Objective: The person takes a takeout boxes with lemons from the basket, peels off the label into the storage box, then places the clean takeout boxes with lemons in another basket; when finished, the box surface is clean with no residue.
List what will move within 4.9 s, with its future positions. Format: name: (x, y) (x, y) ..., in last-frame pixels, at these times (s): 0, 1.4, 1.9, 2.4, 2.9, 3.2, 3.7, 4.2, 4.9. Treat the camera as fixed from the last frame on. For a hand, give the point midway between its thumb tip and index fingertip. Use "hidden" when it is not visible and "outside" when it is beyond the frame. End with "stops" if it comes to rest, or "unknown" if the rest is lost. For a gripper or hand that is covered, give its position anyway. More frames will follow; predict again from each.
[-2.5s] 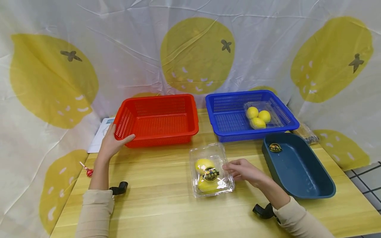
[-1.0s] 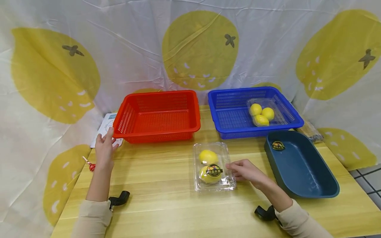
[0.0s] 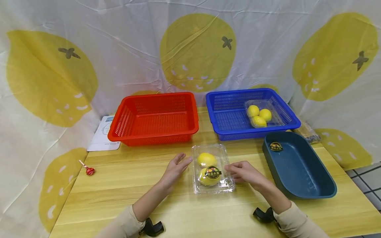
left hand: (183, 156) (195, 160) stops
right hand: (222, 169) (223, 157) (207, 167) (208, 169) (208, 171) (207, 170) (208, 168) stops

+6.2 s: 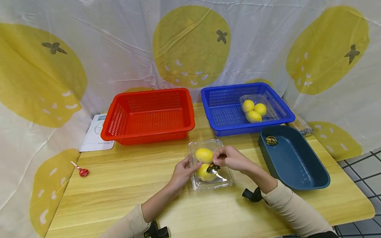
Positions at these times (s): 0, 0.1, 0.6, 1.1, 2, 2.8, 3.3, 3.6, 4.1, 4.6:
black and gold sticker label: (213, 169) (213, 169) (214, 167) (214, 165) (250, 151) (281, 148) (280, 152) stops
right hand: (210, 164) (211, 164) (211, 162) (211, 161) (246, 148) (277, 146) (276, 150) stops

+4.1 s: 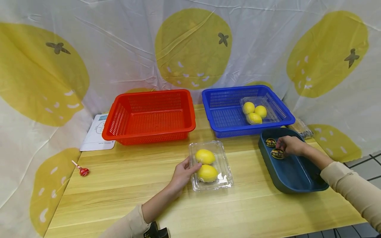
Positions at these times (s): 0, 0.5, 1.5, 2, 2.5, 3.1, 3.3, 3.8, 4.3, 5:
right hand: (277, 154) (276, 154) (276, 155) (276, 154) (277, 143) (261, 136) (251, 137) (229, 146) (221, 155) (214, 162)

